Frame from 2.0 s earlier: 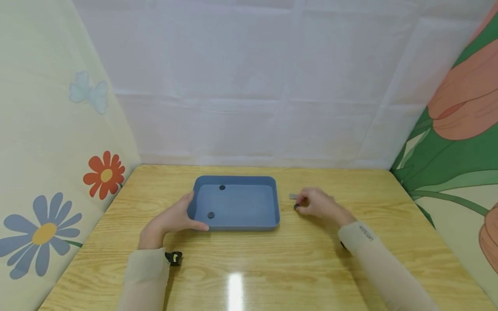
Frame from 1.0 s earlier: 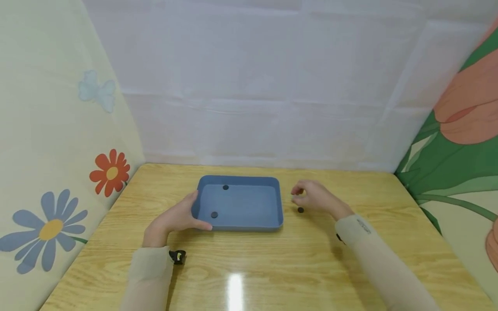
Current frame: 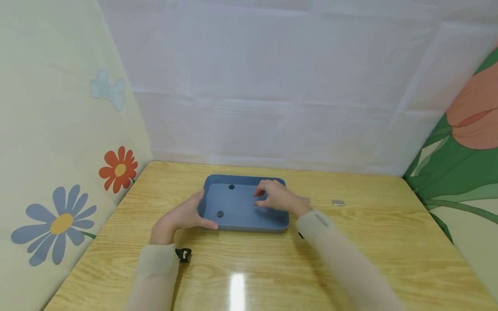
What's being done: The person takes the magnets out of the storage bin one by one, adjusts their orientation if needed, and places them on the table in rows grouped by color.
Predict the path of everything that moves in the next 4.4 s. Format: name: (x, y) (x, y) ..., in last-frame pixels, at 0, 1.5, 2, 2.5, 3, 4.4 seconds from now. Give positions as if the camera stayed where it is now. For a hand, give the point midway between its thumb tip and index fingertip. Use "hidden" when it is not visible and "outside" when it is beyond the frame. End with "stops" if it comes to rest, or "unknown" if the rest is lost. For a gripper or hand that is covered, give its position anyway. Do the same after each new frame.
round black magnet: (220, 213) (221, 213) (229, 212) (239, 206) (251, 200) (305, 193)
right hand: (246, 201) (211, 216) (218, 215) (230, 209) (243, 202) (296, 195)

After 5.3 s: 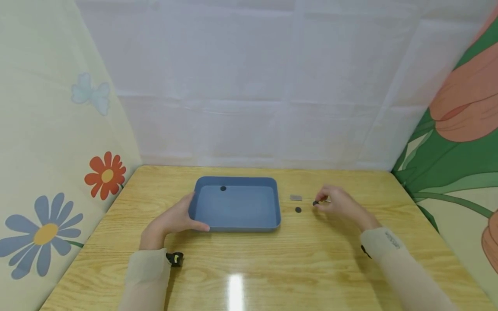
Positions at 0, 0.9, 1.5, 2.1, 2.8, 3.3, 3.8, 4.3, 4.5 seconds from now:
right hand: (307, 206) (307, 210) (303, 199) (277, 192) (238, 192) (217, 191) unknown

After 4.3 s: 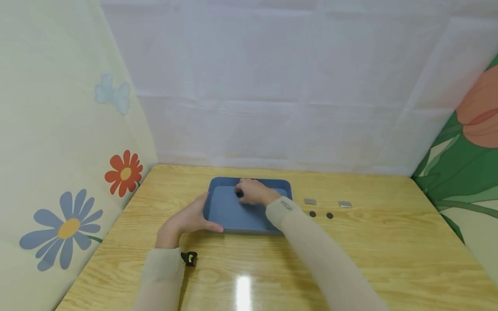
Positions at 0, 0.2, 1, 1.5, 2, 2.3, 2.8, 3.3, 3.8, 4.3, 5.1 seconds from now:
round black magnet: (239, 194) (239, 198) (236, 197) (234, 190) (239, 189) (251, 186) (277, 184) (303, 182) (331, 188) (356, 193) (350, 207)
right hand: (228, 196) (230, 199) (227, 199) (225, 194) (230, 192) (241, 189) (267, 186) (294, 186) (322, 190) (346, 196) (342, 210)

